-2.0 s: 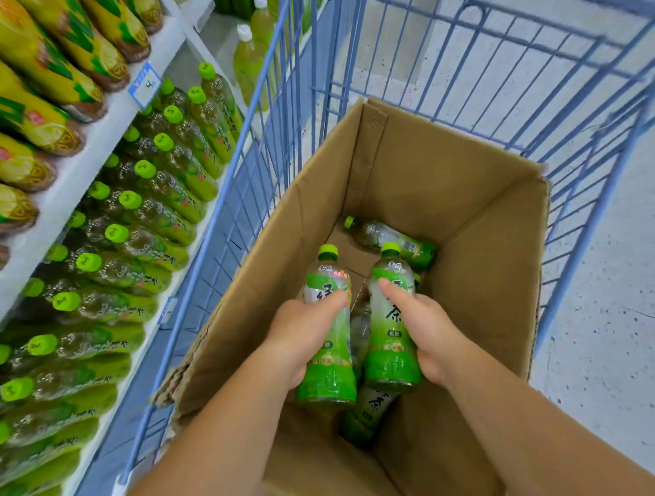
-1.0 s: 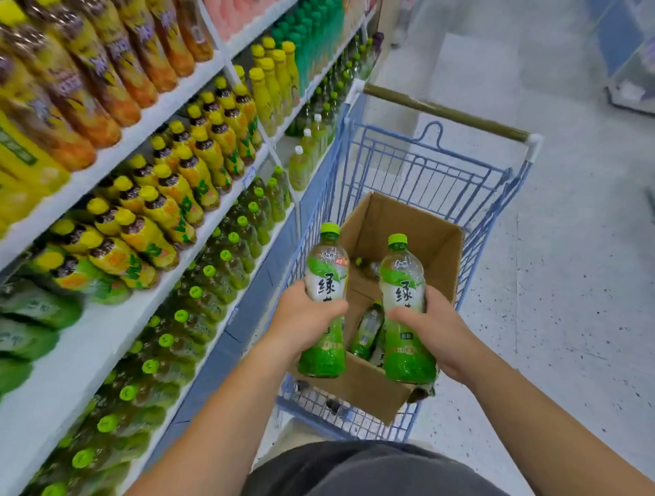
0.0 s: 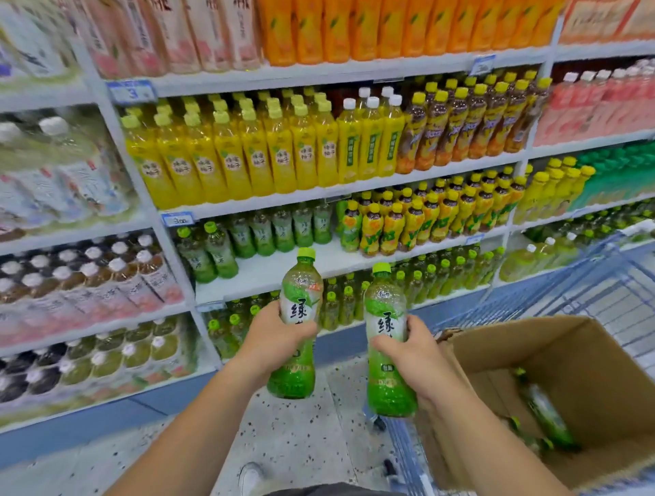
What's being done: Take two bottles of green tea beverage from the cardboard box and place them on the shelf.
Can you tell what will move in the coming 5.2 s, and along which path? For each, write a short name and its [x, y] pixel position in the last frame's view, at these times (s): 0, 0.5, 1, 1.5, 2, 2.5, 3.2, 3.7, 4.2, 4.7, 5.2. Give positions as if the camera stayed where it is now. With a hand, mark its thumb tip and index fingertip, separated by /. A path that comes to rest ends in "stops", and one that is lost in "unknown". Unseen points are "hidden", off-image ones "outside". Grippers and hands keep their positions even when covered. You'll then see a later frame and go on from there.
green tea bottle with green cap: [298, 325] [205, 286] [226, 285] [242, 256] [244, 249] [245, 249] [241, 241] [240, 241] [242, 246] stops
green tea bottle with green cap: [388, 342] [262, 283] [256, 263] [266, 250] [265, 243] stops
left hand: [317, 332]/[309, 320] [226, 288]/[220, 285] [241, 290]/[233, 286] [257, 262]/[246, 257] [258, 256]/[244, 246] [252, 274]/[239, 271] [248, 266]/[245, 274] [247, 265]/[245, 274] [244, 269]/[238, 269] [236, 286]/[235, 285] [254, 316]/[255, 312]
right hand: [373, 339]/[382, 324] [263, 294]/[276, 283] [263, 283]/[270, 268] [268, 260]/[273, 246] [264, 256]/[270, 237] [272, 269]/[275, 256] [267, 264]/[273, 250] [269, 263]/[275, 251] [272, 264]/[273, 253] [273, 281]/[277, 278] [305, 322]/[315, 319]

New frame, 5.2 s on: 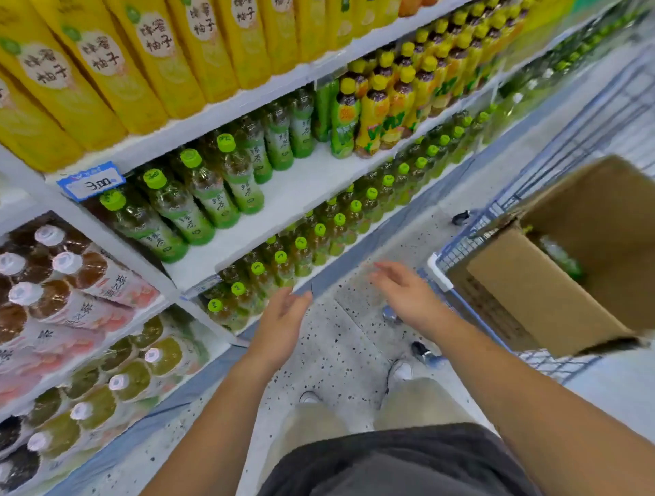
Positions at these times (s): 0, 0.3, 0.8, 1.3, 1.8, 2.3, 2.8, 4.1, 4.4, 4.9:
green tea bottle with green cap: hidden hidden [540, 285] [540, 285] [540, 285] [528, 286] [516, 283] [523, 250] [560, 239] [607, 223]
green tea bottle with green cap: [555, 256] [555, 256] [555, 256] [555, 256] [555, 256] [550, 252] [539, 253] [558, 273] [600, 267] outside
left hand: [307, 289]/[292, 280] [407, 284]/[383, 263] [579, 261]/[537, 245] outside/[625, 202] [577, 249]/[549, 249] [528, 301]/[514, 285] [518, 297]/[501, 281] [534, 263]/[522, 255] [576, 252]/[556, 248] [613, 244]/[599, 233]
right hand: [373, 270]/[373, 261] [466, 282]/[460, 271] [627, 283]/[608, 274] outside/[650, 257] [609, 238]/[610, 246] [562, 262]/[570, 257] [551, 264]/[559, 255] [557, 265]/[549, 269] [598, 256]/[586, 264] outside

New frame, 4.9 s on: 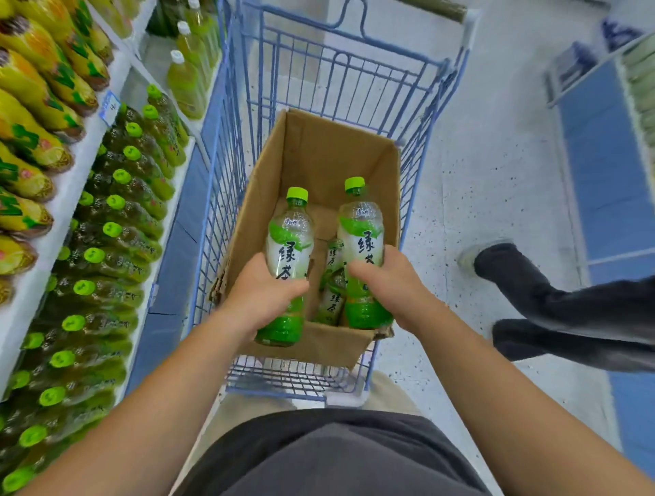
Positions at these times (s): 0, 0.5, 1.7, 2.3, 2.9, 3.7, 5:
green tea bottle with green cap: [288, 268] [243, 350] hidden outside outside outside outside
green tea bottle with green cap: [363, 254] [377, 316] outside outside outside outside outside
left hand: [306, 289]/[293, 273] [271, 347]/[252, 330] outside outside outside outside outside
right hand: [346, 269]/[354, 262] [353, 328]/[361, 298] outside outside outside outside outside

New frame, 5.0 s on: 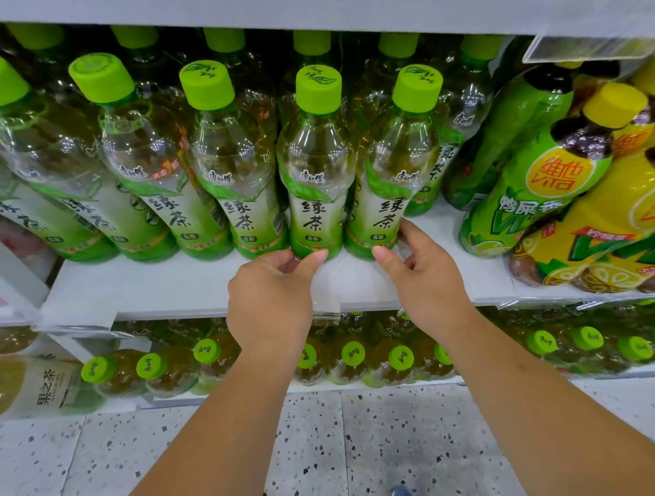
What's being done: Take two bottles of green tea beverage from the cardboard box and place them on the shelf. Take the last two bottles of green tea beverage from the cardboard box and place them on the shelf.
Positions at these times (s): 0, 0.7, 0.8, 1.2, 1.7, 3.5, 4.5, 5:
green tea bottle with green cap: [316, 170] [321, 191] stops
green tea bottle with green cap: [393, 169] [389, 184] stops
left hand: [320, 242]/[299, 251] [284, 263]/[274, 249] [266, 269]/[259, 262] [209, 479]/[234, 405] unknown
right hand: [376, 247]/[384, 213] [391, 261]/[398, 249] [396, 279]/[406, 271] outside/[495, 481] unknown

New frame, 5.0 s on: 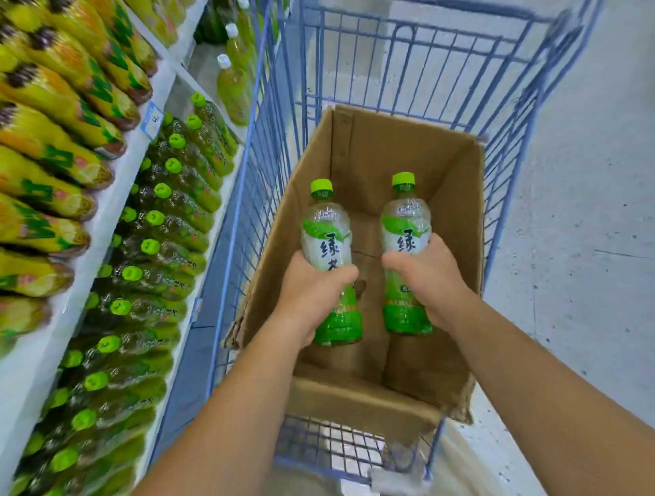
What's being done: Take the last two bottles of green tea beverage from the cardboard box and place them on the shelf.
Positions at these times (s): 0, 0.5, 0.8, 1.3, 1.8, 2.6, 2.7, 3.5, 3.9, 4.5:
green tea bottle with green cap: [331, 264] [233, 306] [32, 455] hidden outside outside outside outside outside outside
green tea bottle with green cap: [406, 256] [413, 299] [331, 373] hidden outside outside outside outside outside outside
left hand: [353, 280]/[341, 266] [273, 336]/[240, 285] [112, 468]/[29, 446] unknown
right hand: [381, 265]/[394, 251] [369, 298]/[395, 252] [281, 362]/[297, 279] outside outside outside outside outside outside outside

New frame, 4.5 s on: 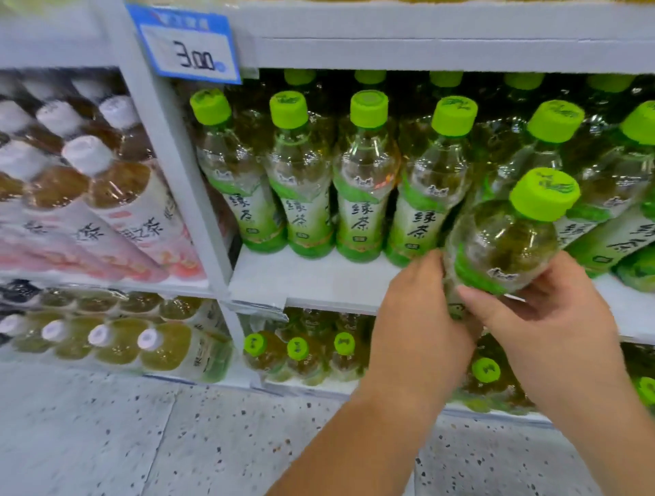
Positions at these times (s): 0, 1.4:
green tea bottle with green cap: [498, 251] [237, 218]
left hand: [474, 305]/[468, 268] [246, 269]/[222, 229]
right hand: [455, 295]/[485, 256] [230, 260]/[245, 234]

